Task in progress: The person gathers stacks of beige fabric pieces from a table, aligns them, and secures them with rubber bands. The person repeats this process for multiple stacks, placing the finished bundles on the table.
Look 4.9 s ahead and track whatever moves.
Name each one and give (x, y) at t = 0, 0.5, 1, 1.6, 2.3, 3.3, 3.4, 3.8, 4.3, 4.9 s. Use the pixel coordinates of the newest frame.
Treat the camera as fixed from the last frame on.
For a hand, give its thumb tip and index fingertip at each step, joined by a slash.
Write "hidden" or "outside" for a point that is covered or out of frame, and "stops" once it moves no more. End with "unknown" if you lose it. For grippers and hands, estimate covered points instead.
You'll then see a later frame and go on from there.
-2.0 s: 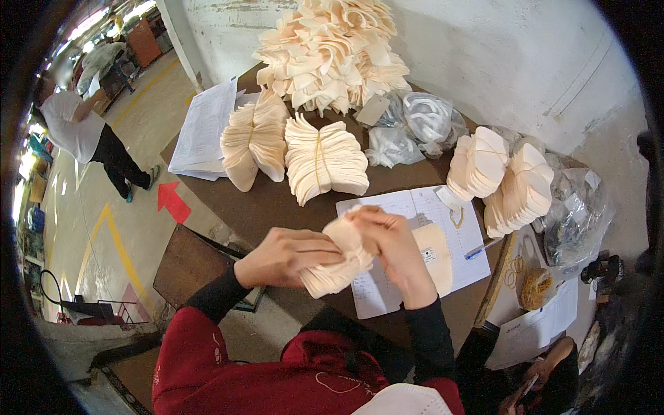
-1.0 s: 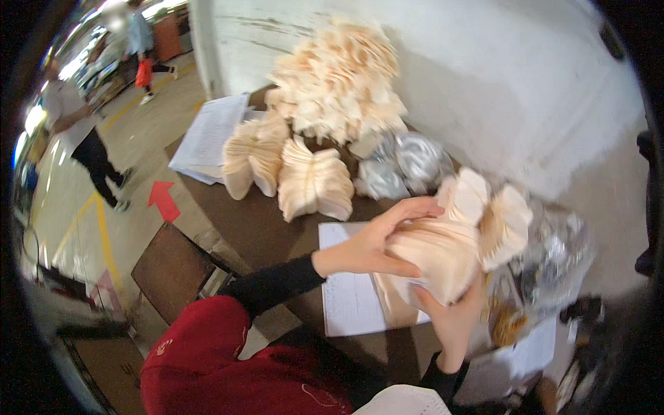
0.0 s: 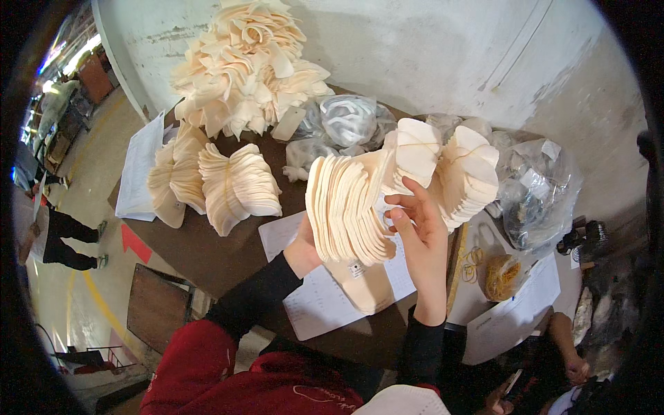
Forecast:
left hand: (325, 194)/(355, 183) (325, 204)/(350, 189) (331, 204)/(348, 184) (319, 185)/(343, 175) (320, 181)/(348, 174) (319, 183)/(348, 175) (321, 183)/(350, 173) (324, 185)/(351, 177) (325, 182)/(352, 176) (325, 186)/(353, 183)
right hand: (391, 213)/(404, 180) (365, 232)/(380, 193) (367, 228)/(369, 205) (371, 223)/(370, 200) (367, 225)/(371, 206) (362, 226)/(362, 214) (362, 227)/(363, 215) (360, 226)/(363, 208) (360, 224)/(365, 210) (361, 227)/(365, 214)

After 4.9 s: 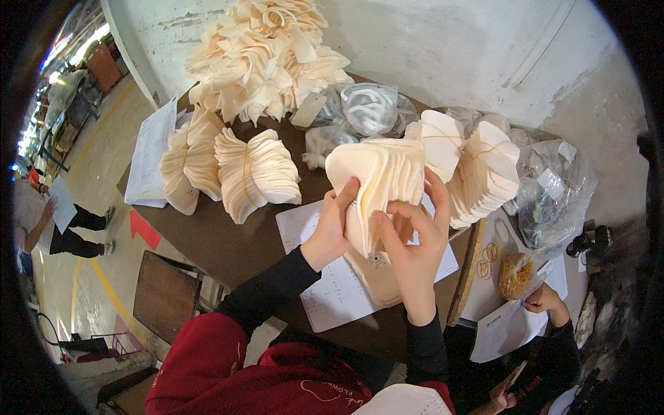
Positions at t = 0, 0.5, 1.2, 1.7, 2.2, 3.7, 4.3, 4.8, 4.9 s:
stack of beige fabric pieces: (376, 191) (379, 190) (385, 184) (358, 184) (370, 204) (387, 193) (401, 236) (418, 188) (430, 153)
yellow rubber band: hidden hidden hidden (490, 261) (508, 262) (433, 236) (437, 234) (439, 193) (459, 144)
left hand: (346, 176)/(374, 174) (361, 182)/(385, 181) (362, 203)/(376, 190) (349, 190)/(358, 179) (357, 207)/(372, 197) (395, 229)/(373, 188) (393, 255)/(420, 256) (420, 188)/(416, 155) (432, 140)/(431, 132)
right hand: (385, 219)/(390, 206) (388, 213)/(398, 201) (377, 231)/(389, 196) (489, 257)/(492, 251) (513, 253)/(512, 250) (478, 257)/(493, 228) (434, 226)/(440, 210) (485, 263)/(471, 247) (472, 275)/(461, 265)

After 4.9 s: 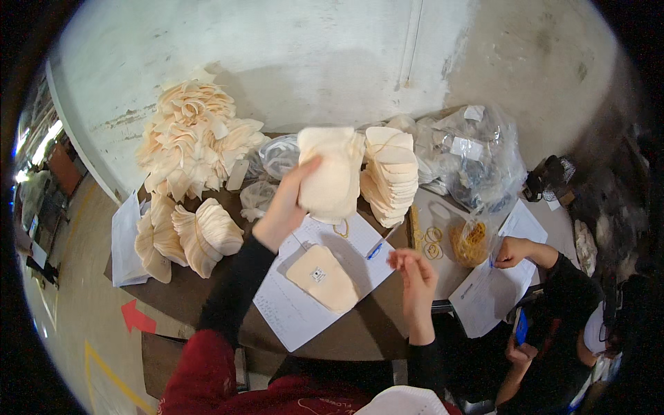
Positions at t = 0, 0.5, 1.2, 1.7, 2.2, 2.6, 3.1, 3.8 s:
stack of beige fabric pieces: (330, 173) (342, 156) (349, 153) (357, 145) (343, 156) (353, 155) stops
yellow rubber band: (332, 156) (347, 143) hidden hidden (349, 144) stops
left hand: (319, 163)/(325, 156) (342, 141)/(322, 124) (342, 149)/(340, 145) (349, 144)/(351, 129) (240, 227)/(229, 204) (205, 215)/(194, 199) (210, 230)/(209, 215) (212, 230)/(208, 215)
right hand: (407, 257)/(394, 253) (390, 282)/(382, 283) (360, 142)/(365, 143) (365, 131)/(372, 121) (349, 195)/(350, 164) (229, 252)/(212, 221) (233, 254)/(218, 226) (229, 251)/(218, 232)

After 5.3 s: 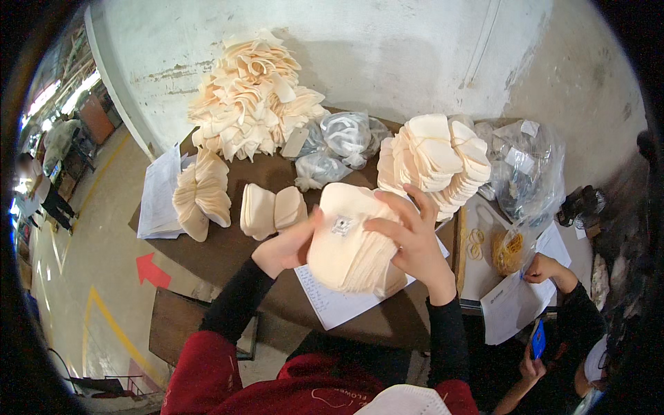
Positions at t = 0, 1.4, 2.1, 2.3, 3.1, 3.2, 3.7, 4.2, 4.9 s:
stack of beige fabric pieces: (356, 239) (342, 225) (341, 224) (343, 225) (349, 221) (349, 221) (350, 222) (354, 223) (358, 223)
left hand: (324, 206)/(352, 221) (335, 221)/(350, 210) (343, 231)/(351, 213) (339, 227)/(351, 214) (337, 215)/(353, 206) (328, 210)/(350, 204) (346, 220)/(356, 207) (328, 205)/(353, 203) (331, 210)/(353, 206)
right hand: (391, 236)/(375, 209) (370, 234)/(382, 205) (373, 232)/(386, 203) (377, 234)/(389, 204) (381, 229)/(382, 214) (385, 228)/(384, 213) (377, 229)/(381, 212) (365, 234)/(379, 212) (371, 231)/(379, 213)

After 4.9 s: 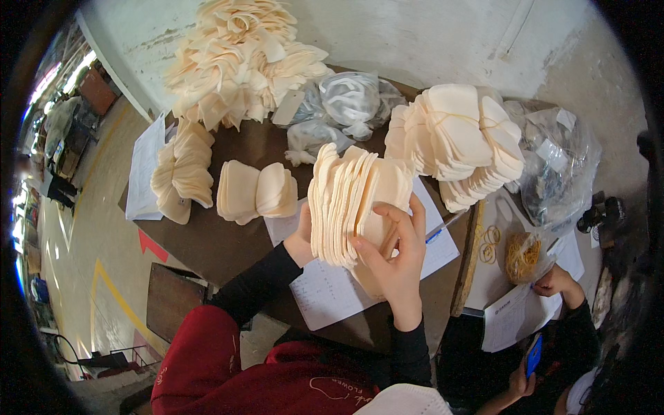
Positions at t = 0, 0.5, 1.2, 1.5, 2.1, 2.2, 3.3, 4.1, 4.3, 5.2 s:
left hand: (324, 192)/(353, 186) (327, 196)/(358, 189) (329, 194)/(362, 189) (325, 196)/(359, 188) (342, 224)/(355, 201) (344, 222)/(357, 202) (343, 213)/(364, 205) (347, 217)/(362, 199) (346, 213)/(361, 198) (343, 204)/(367, 203)

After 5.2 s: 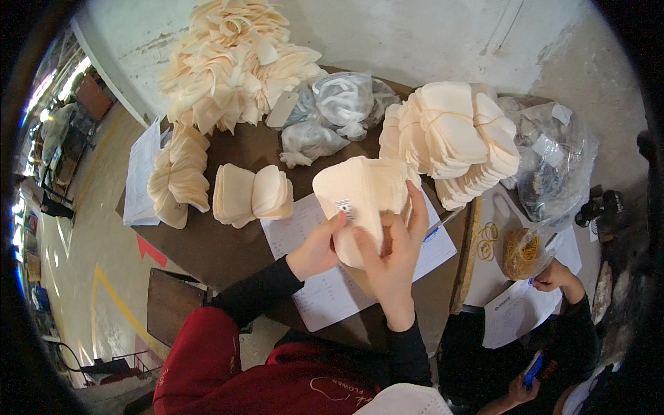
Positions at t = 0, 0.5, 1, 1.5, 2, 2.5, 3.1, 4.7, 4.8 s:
stack of beige fabric pieces: (363, 206) (365, 212) (362, 201) (363, 203) (359, 211) (340, 201) (341, 206) (351, 212) (351, 212)
beige fabric piece with label: hidden (379, 209) (405, 254) stops
beige fabric piece with label: hidden hidden (378, 193) (450, 212) hidden hidden hidden hidden hidden
left hand: (338, 205)/(362, 203) (351, 215)/(367, 208) (352, 208)/(364, 193) (358, 214)/(357, 192) (350, 218)/(358, 201) (321, 188)/(350, 186) (326, 198)/(352, 187) (320, 198)/(344, 192) (320, 197)/(345, 191)
right hand: (362, 230)/(372, 219) (401, 225)/(394, 211) (442, 263)/(459, 245) (430, 239)/(440, 220) (378, 255)/(417, 212) (392, 221)/(419, 181) (370, 234)/(380, 200) (372, 241)/(371, 223) (371, 241)/(371, 223)

